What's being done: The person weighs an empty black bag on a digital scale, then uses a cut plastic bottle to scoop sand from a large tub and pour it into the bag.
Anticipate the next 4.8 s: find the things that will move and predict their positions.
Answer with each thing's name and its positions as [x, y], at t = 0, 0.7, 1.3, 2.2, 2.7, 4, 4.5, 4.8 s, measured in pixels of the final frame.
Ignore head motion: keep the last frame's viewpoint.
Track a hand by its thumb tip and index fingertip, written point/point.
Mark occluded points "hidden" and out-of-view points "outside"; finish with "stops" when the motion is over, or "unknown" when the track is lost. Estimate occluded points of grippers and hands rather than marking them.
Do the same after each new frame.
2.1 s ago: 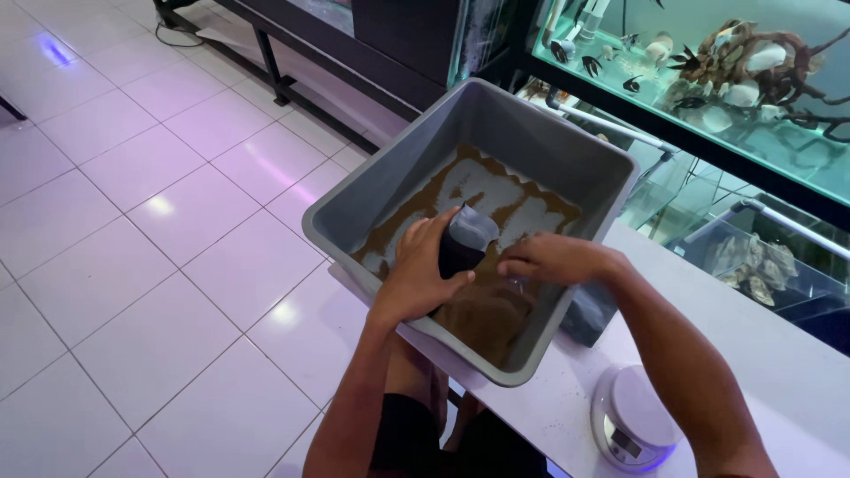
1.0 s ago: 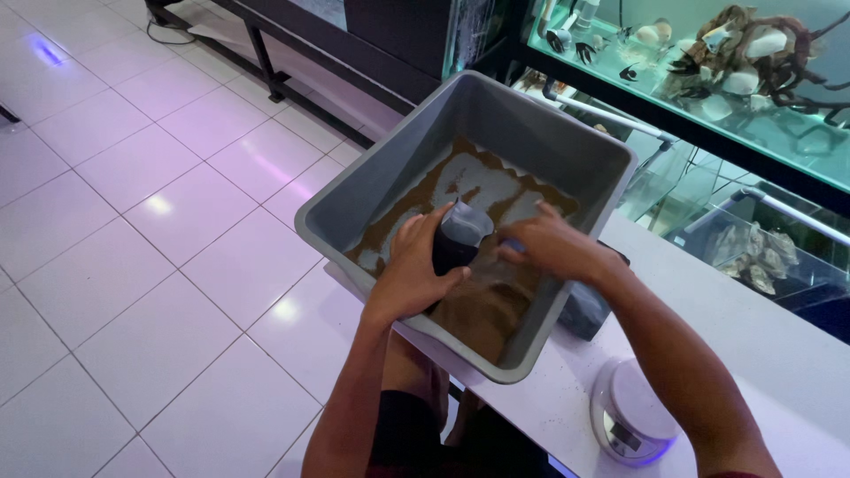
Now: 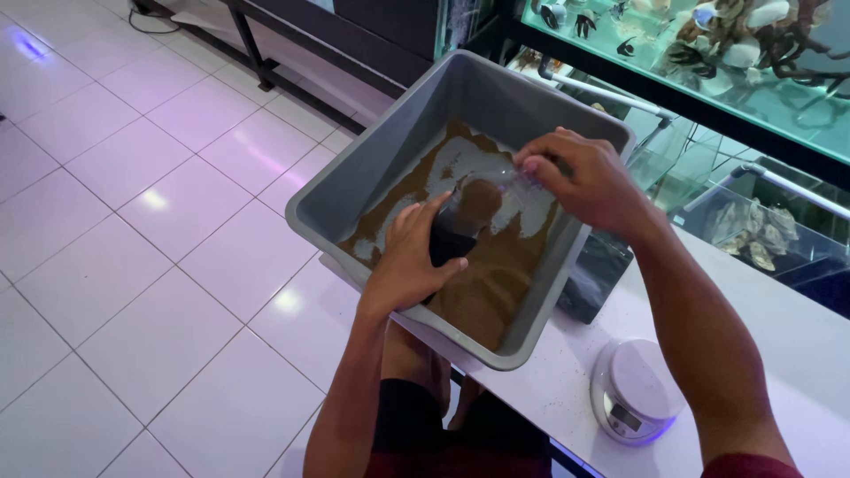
clear cut plastic bottle scoop with blue cap: [486, 195] [467, 290] [528, 205] [505, 272] [524, 234] [499, 283] [515, 196] [485, 201]
left hand: [467, 267]/[448, 194] [453, 251]/[434, 185] [455, 258]/[439, 190] [456, 259]/[443, 193] [458, 260]/[444, 193] [457, 261]/[442, 194] [460, 267]/[447, 199] [460, 268]/[446, 200]
right hand: [524, 166]/[520, 163] [461, 286]/[478, 287] [553, 155]/[553, 183] [498, 265]/[503, 263] [518, 193]/[530, 223] [485, 269]/[503, 273] [547, 141]/[541, 162] [510, 174]/[510, 168]

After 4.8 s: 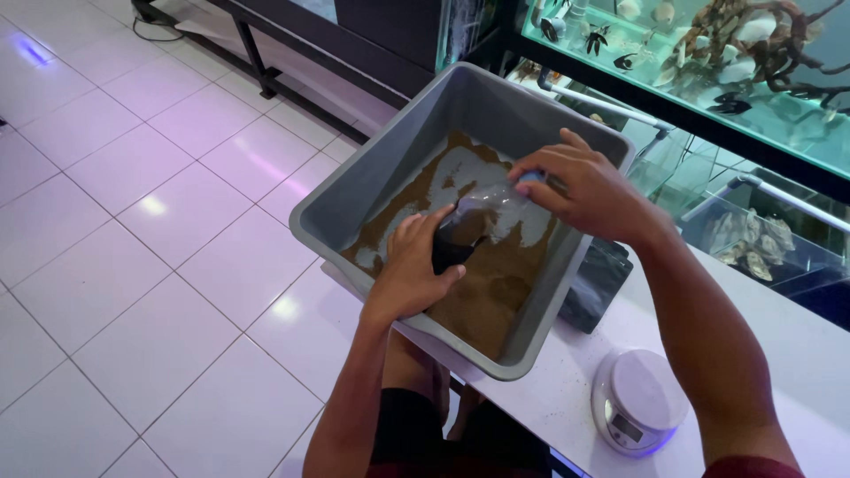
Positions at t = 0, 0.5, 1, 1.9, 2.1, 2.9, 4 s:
clear cut plastic bottle scoop with blue cap: [489, 210] [502, 279] [525, 243] [492, 244] [484, 295] [499, 195] [506, 280]
left hand: [463, 276]/[449, 209] [462, 273]/[450, 207] [463, 274]/[450, 206] [461, 272]/[448, 205] [460, 271]/[448, 204] [460, 272]/[448, 206] [454, 263]/[434, 198]
right hand: [513, 184]/[513, 178] [500, 264]/[502, 261] [528, 198]/[533, 227] [498, 227]/[503, 225] [470, 286]/[490, 285] [533, 149]/[527, 162] [497, 259]/[514, 273]

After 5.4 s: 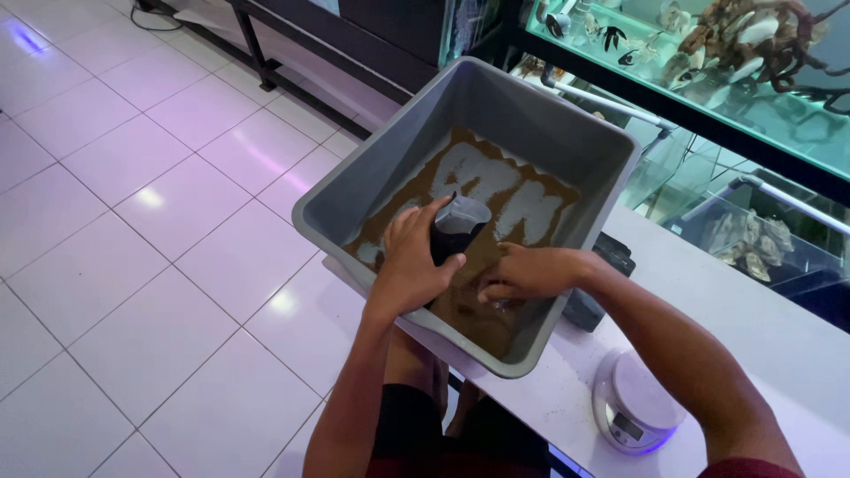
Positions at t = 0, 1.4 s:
clear cut plastic bottle scoop with blue cap: [490, 308] [504, 267]
right hand: [474, 295]/[489, 302] [491, 260]/[490, 215]

